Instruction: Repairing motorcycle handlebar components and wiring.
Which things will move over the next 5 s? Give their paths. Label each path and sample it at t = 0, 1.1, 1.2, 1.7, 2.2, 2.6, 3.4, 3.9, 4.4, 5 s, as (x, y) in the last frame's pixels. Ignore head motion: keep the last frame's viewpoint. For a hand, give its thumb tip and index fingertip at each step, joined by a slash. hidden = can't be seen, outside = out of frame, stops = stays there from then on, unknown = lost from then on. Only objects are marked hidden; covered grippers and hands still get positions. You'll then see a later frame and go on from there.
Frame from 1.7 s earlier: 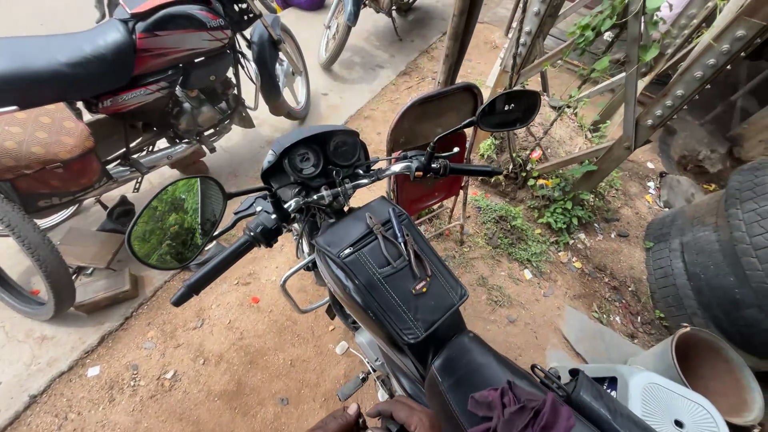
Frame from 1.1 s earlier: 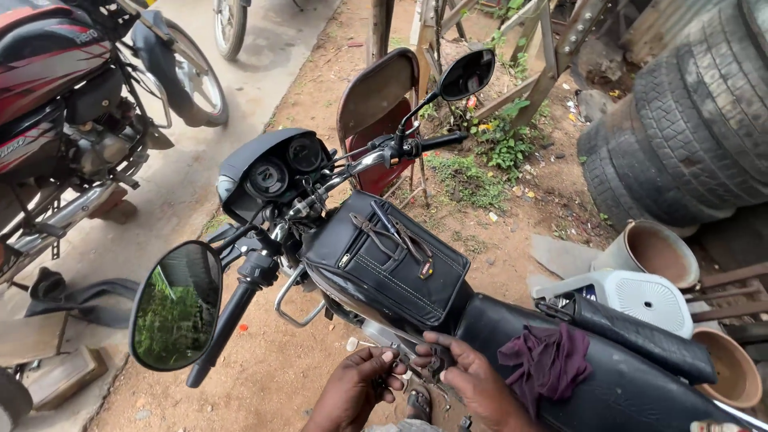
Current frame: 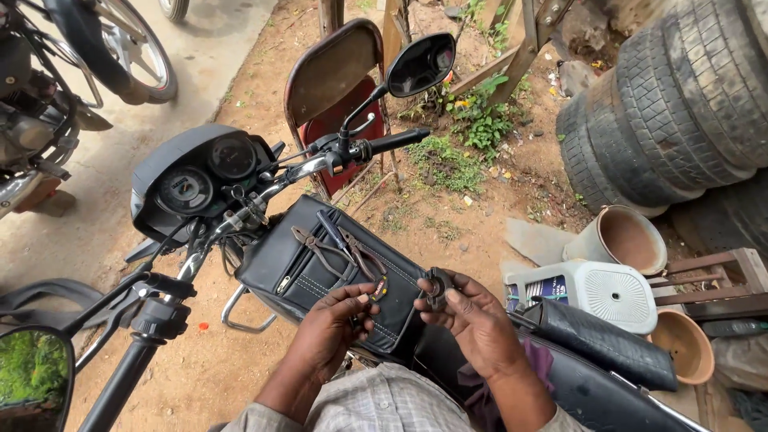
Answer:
black curved throttle housing half: (433, 288) (402, 157) (404, 158) (366, 205) (374, 191) (364, 139) (355, 151) stops
small metal screws: (359, 316) hidden hidden (343, 226) (345, 222) hidden hidden hidden hidden hidden
left hand: (362, 298)/(372, 288) (341, 209)/(346, 214) (342, 207)/(342, 214) (354, 189)/(351, 214) (354, 192)/(357, 193) (355, 178)/(356, 181) (354, 172)/(354, 177) (360, 176)/(357, 183) (355, 172)/(355, 179) (362, 155)/(362, 157)
right hand: (453, 293)/(435, 273) (406, 166)/(409, 154) (407, 164)/(410, 152) (376, 214)/(370, 195) (376, 206)/(380, 185) (363, 151)/(365, 127) (360, 160)/(355, 139) (367, 165)/(363, 142) (362, 165)/(359, 150) (379, 164)/(361, 141)

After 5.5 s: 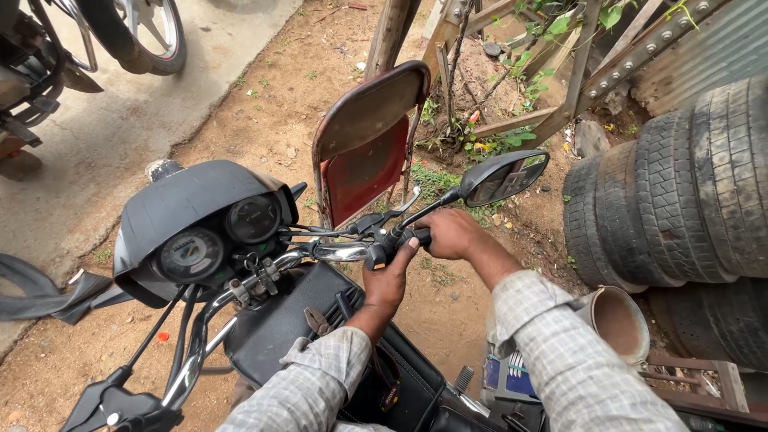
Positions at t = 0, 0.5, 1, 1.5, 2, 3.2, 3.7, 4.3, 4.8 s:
black curved throttle housing half: (420, 236) (422, 237) (421, 238) (419, 238) (416, 237) (418, 239) (408, 242) (400, 254) (389, 259)
black throttle grip: (449, 234) (451, 233) (447, 233) (445, 232) (446, 230) (450, 233) (462, 227) (474, 215) (497, 197)
left hand: (413, 243)/(411, 238) (414, 245)/(410, 240) (420, 246)/(419, 242) (419, 245)/(416, 243) (417, 245)/(415, 237) (418, 246)/(416, 242) (413, 254)/(406, 245) (402, 264)/(395, 258) (393, 267)/(390, 270)
right hand: (428, 244)/(420, 233) (426, 244)/(425, 215) (424, 252)/(418, 240) (423, 254)/(421, 220) (419, 230)/(417, 217) (426, 246)/(414, 233) (433, 234)/(428, 228) (456, 247)/(459, 234) (452, 210)/(453, 197)

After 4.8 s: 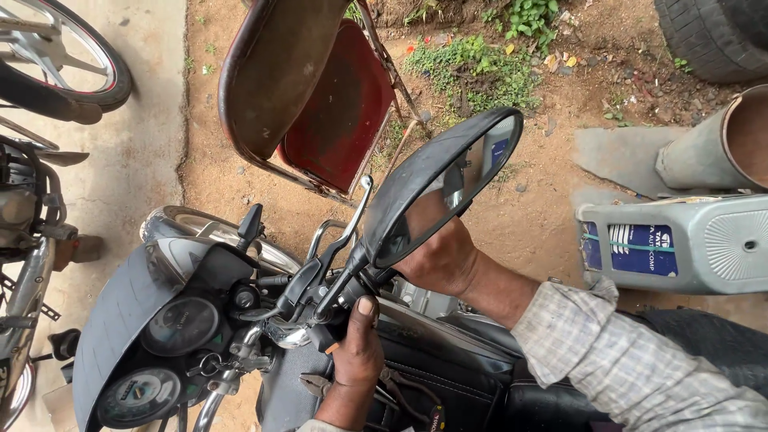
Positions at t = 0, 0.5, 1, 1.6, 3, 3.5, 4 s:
black curved throttle housing half: (358, 289) (355, 293) (357, 295) (356, 293) (367, 286) (364, 271) (366, 266)
black throttle grip: (396, 263) (388, 275) (392, 279) (386, 277) (411, 255) (408, 238) (408, 236)
left hand: (366, 299)/(367, 298) (366, 303)/(371, 317) (367, 307)/(373, 316) (367, 306)/(373, 307) (370, 301)/(361, 282) (374, 285)/(375, 270) (374, 279)/(373, 268)
right hand: (381, 235)/(373, 220) (405, 250)/(391, 243) (387, 237)/(392, 240) (402, 260)/(381, 263) (389, 243)/(387, 243) (406, 266)/(378, 256) (382, 236)/(361, 226)

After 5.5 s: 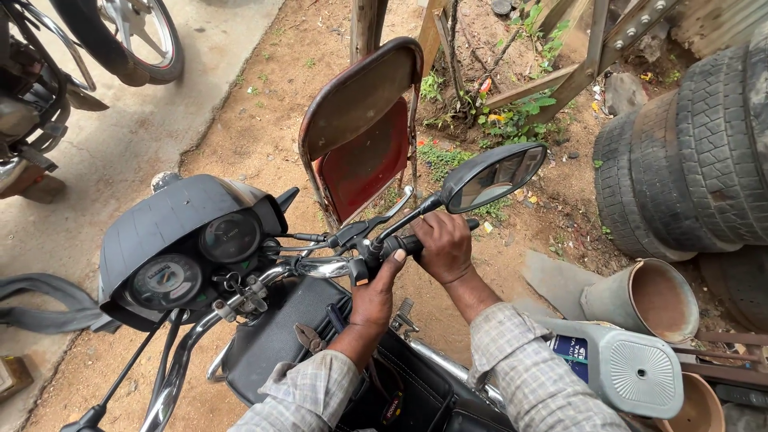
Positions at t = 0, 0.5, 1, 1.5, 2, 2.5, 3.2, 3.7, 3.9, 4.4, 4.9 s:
black curved throttle housing half: (395, 246) (396, 247) (403, 246) (401, 246) (401, 246) (399, 249) (406, 255) (454, 319) (450, 356) (366, 397) (397, 393)
left hand: (400, 256)/(398, 251) (401, 255)/(398, 250) (407, 255)/(407, 250) (405, 256)/(405, 248) (406, 255)/(405, 250) (405, 256)/(404, 250) (417, 290)/(407, 270) (389, 308)/(384, 294) (354, 313)/(356, 311) (300, 324)/(321, 323) (289, 332)/(309, 325)
right hand: (414, 224)/(414, 218) (415, 234)/(419, 233) (424, 269)/(417, 253) (414, 232)/(407, 222) (419, 241)/(412, 231) (422, 266)/(418, 226) (414, 275)/(404, 237) (449, 343)/(454, 302) (441, 377)/(445, 339) (370, 418)/(357, 374) (354, 419)/(347, 359)

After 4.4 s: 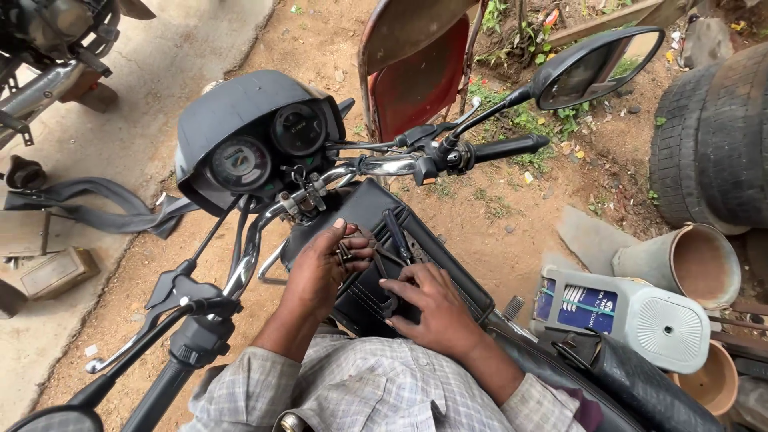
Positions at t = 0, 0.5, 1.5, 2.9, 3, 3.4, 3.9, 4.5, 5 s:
black curved throttle housing half: (390, 305) (420, 306) (479, 309) hidden hidden (514, 321) hidden hidden hidden
small oil bottle with red nozzle: hidden hidden hidden hidden hidden hidden outside outside (640, 374)
small metal screws: (343, 252) (331, 256) (393, 263) hidden hidden hidden hidden hidden hidden
left hand: (336, 224)/(354, 229) (325, 229)/(343, 229) (375, 234)/(406, 238) (385, 242)/(389, 235) (388, 255)/(393, 247) (412, 246)/(416, 241) (427, 222)/(432, 213) (425, 220)/(429, 212) (399, 229)/(403, 223)
right hand: (392, 324)/(384, 283) (375, 323)/(375, 269) (461, 309)/(462, 287) unknown

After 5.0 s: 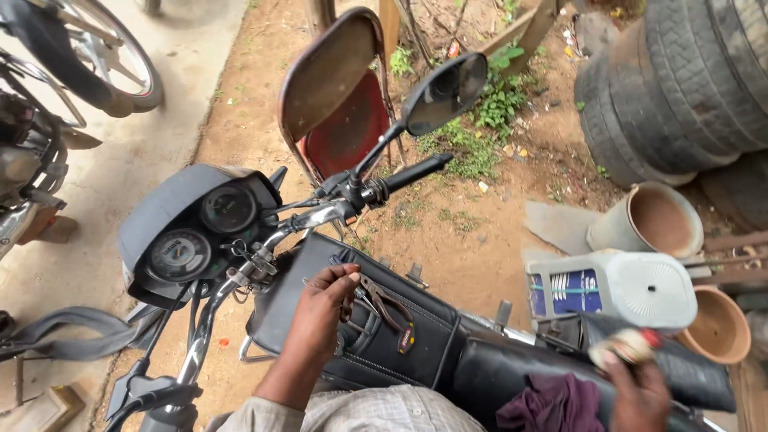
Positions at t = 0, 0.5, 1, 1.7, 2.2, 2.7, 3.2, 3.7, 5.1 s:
small oil bottle with red nozzle: (624, 348) (430, 190) (395, 157) (378, 152) (374, 153) (374, 151) (372, 151) (368, 150) (362, 149)
left hand: (353, 276)/(358, 269) (293, 274)/(300, 268) (291, 272)/(299, 268) (293, 271)/(297, 264) (292, 269)/(297, 263) stops
right hand: (611, 357)/(622, 338) (446, 212)/(452, 191) (411, 173)/(421, 155) (398, 161)/(410, 149) (394, 159)/(409, 148) (393, 155)/(409, 146) (391, 155)/(408, 146) (388, 154)/(405, 146) (385, 152)/(398, 143)

